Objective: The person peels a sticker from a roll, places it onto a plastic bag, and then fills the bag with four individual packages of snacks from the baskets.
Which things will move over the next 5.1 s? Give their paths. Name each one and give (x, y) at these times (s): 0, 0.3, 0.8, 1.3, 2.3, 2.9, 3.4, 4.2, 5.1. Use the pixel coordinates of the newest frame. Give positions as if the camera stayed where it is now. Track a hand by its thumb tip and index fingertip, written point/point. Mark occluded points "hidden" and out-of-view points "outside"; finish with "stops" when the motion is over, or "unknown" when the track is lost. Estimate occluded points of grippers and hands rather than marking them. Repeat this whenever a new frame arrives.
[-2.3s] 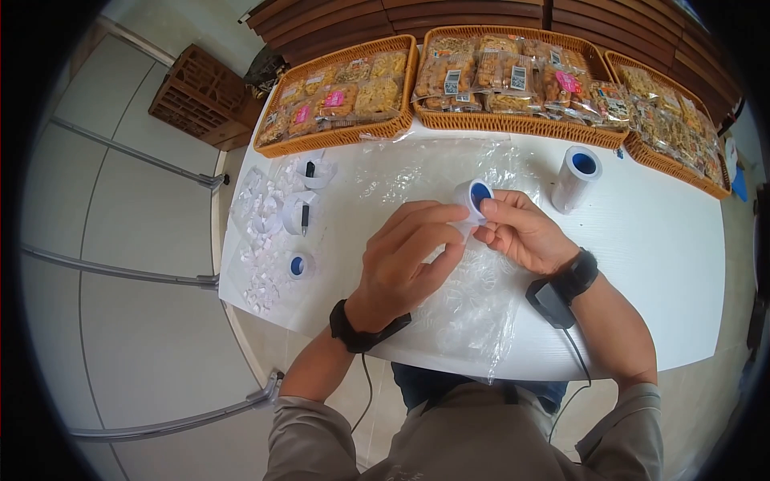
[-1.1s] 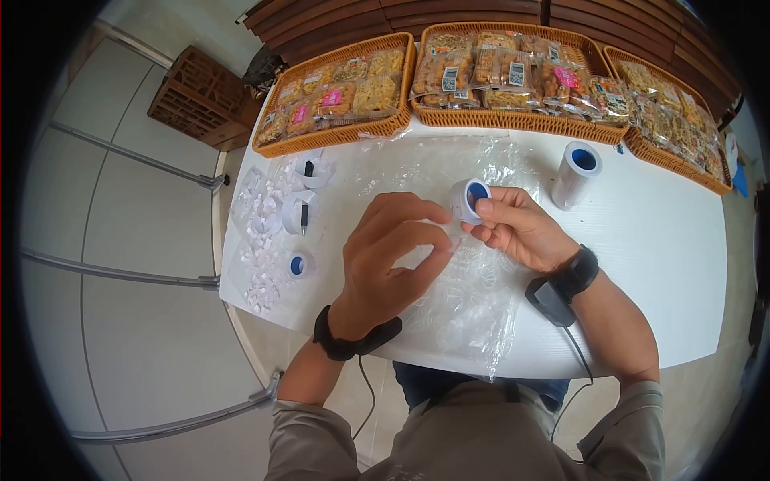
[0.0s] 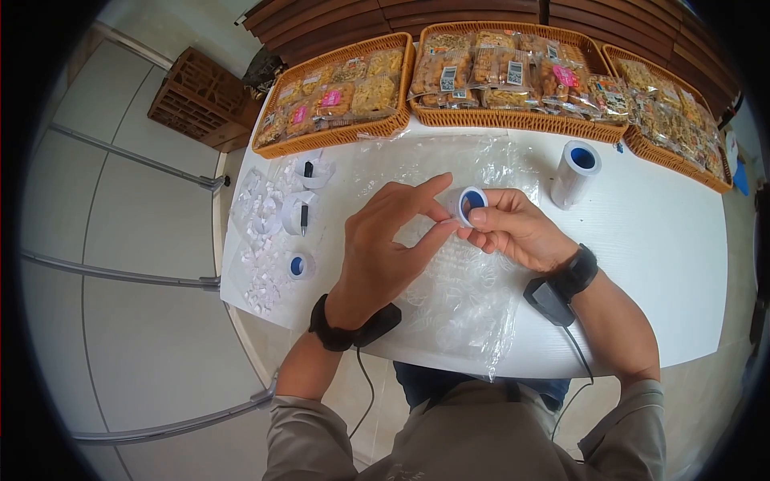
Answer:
small white sticker roll with blue core: (468, 207) (466, 215) (455, 206) (452, 202) (449, 216) (451, 215) (450, 208) (359, 200) (262, 230)
left hand: (445, 227)/(450, 183) (444, 231)/(458, 188) (439, 227)/(442, 189) (443, 223)/(441, 189) (438, 218)/(452, 199) (440, 211)/(457, 199) (439, 217)/(451, 190) (368, 215)/(357, 179) (269, 231)/(254, 210)
right hand: (475, 211)/(457, 215) (474, 222)/(458, 223) (469, 217)/(452, 200) (466, 224)/(453, 205) (461, 235)/(442, 221) (462, 230)/(447, 221) (464, 229)/(448, 207) (471, 215)/(456, 189) (471, 215)/(454, 206)

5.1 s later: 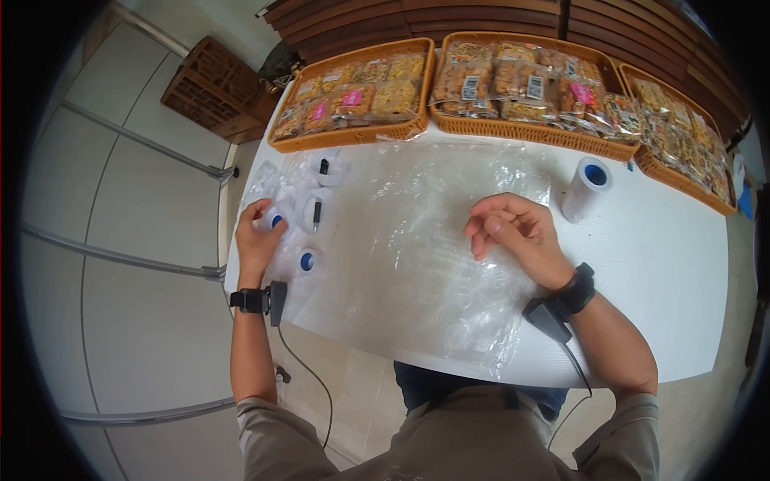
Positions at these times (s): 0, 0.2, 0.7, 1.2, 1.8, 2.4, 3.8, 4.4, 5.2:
tall white stack of sticker rolls: (586, 189) (586, 189) (586, 189) (586, 189) (586, 189) (586, 189) (602, 196) stops
left hand: (280, 224)/(267, 203) (275, 225)/(264, 198) (421, 389)/(450, 385) unknown
right hand: (487, 223)/(471, 213) (487, 224)/(471, 215) (488, 221)/(471, 216) (493, 215)/(476, 212) (515, 202)/(489, 198) (690, 185)/(675, 167) (596, 217)/(592, 189) (612, 188)/(596, 187) (606, 197)/(595, 186)

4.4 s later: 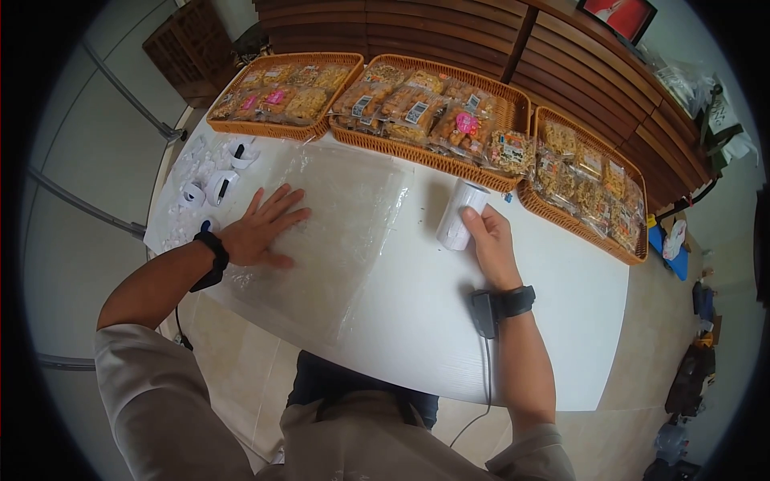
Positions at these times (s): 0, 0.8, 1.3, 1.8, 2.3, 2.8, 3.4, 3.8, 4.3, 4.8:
tall white stack of sticker rolls: (462, 215) (457, 216) (456, 215) (455, 208) (459, 207) (459, 206) (459, 204) (461, 205) (474, 201) (487, 197)
clear printed plastic bag: (322, 234) (322, 234) (322, 234) (322, 234) (322, 234) (315, 237) (316, 232) (371, 196) (373, 251) (483, 238)
right hand: (463, 209)/(452, 207) (454, 216)/(451, 207) (450, 225)/(455, 204) (447, 222)/(456, 195) (450, 221)/(458, 196) (450, 221)/(457, 195) (449, 219)/(456, 195) (451, 219)/(458, 195) (457, 217)/(465, 196) (468, 221)/(475, 202)

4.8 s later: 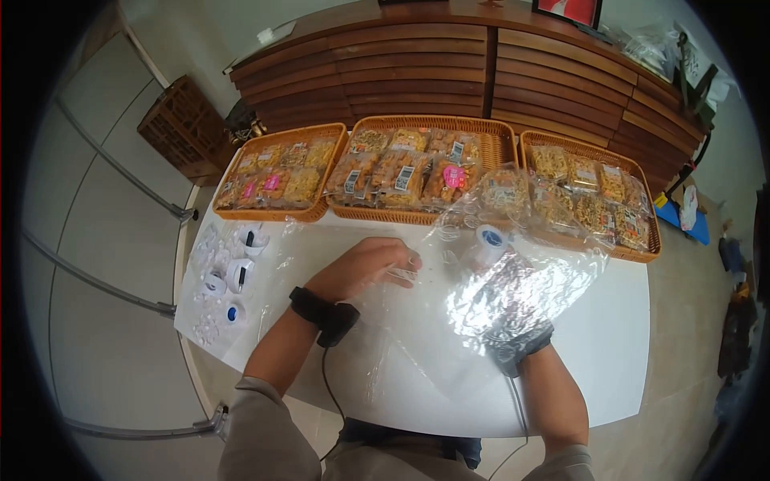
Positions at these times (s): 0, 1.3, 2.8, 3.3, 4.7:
tall white stack of sticker rolls: (486, 248) (461, 256) (191, 244) (186, 247) (198, 258)
clear printed plastic bag: (493, 283) (535, 309) (498, 329) (500, 328) (529, 319)
left hand: (404, 257)/(411, 266) (450, 274)/(456, 257) (188, 243)/(180, 242) (185, 244)/(178, 244) (457, 293)/(467, 286)
right hand: (472, 275)/(477, 253) (457, 285)/(468, 252) (465, 270)/(467, 256) (469, 272)/(467, 254) (475, 267)/(477, 243)

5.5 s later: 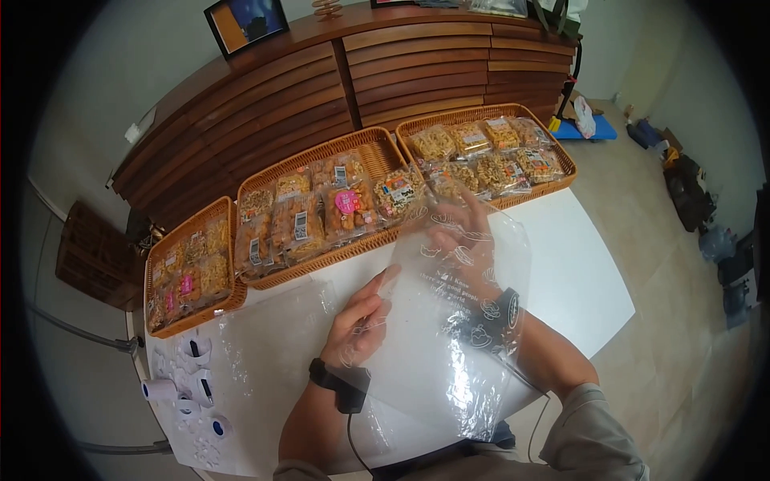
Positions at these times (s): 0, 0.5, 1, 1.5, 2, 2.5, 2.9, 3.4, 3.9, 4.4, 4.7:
clear printed plastic bag: (443, 319) (433, 360) (418, 361) (429, 372) (487, 314) (485, 327) (485, 325) (480, 324) stops
left hand: (375, 296)/(392, 270) (360, 295)/(374, 258) (377, 298)/(401, 284) (397, 302)/(416, 316) (407, 304)/(404, 332) (409, 300)/(418, 293) (424, 323)/(425, 288) (426, 331)/(430, 300) (430, 354)/(437, 318) (430, 349)/(436, 307) (432, 355)/(440, 320)
right hand: (431, 238)/(464, 189) (496, 296)/(526, 251) (515, 374)/(509, 378) (532, 427)/(521, 385) (592, 438)/(561, 364) (559, 345)/(562, 351) (553, 356)/(557, 349) (517, 400)/(513, 364) (507, 393)/(503, 365) (483, 402)/(477, 369) (484, 399)/(481, 372)

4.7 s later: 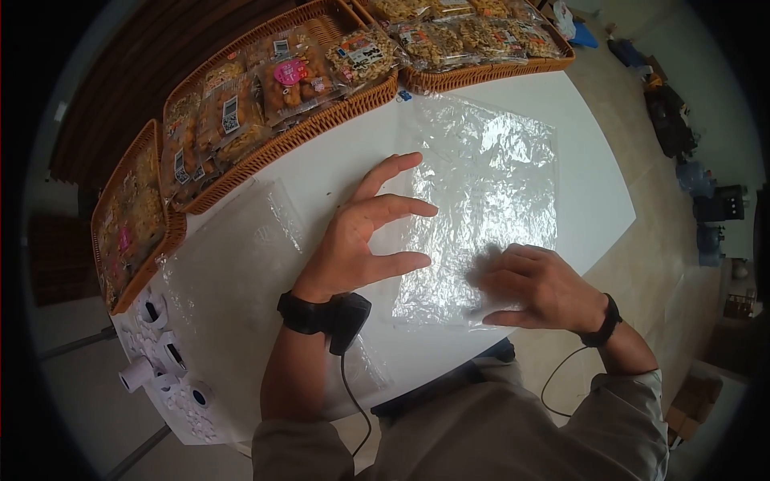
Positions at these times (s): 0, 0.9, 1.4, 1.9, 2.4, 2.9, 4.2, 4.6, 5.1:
left hand: (425, 262)/(432, 213) (429, 302)/(439, 241) (423, 284)/(438, 244) (419, 258)/(429, 247) (412, 241)/(419, 238) (412, 243)/(421, 235) (410, 239)/(419, 233) (413, 243)/(419, 236) (415, 245)/(418, 239)
right hand: (493, 315)/(487, 280) (502, 270)/(505, 260) (494, 277)/(498, 269) (506, 277)/(516, 275) (496, 323)/(489, 308) (468, 313)/(463, 296) (485, 334)/(479, 313) (492, 338)/(484, 316) (625, 417)/(572, 404)

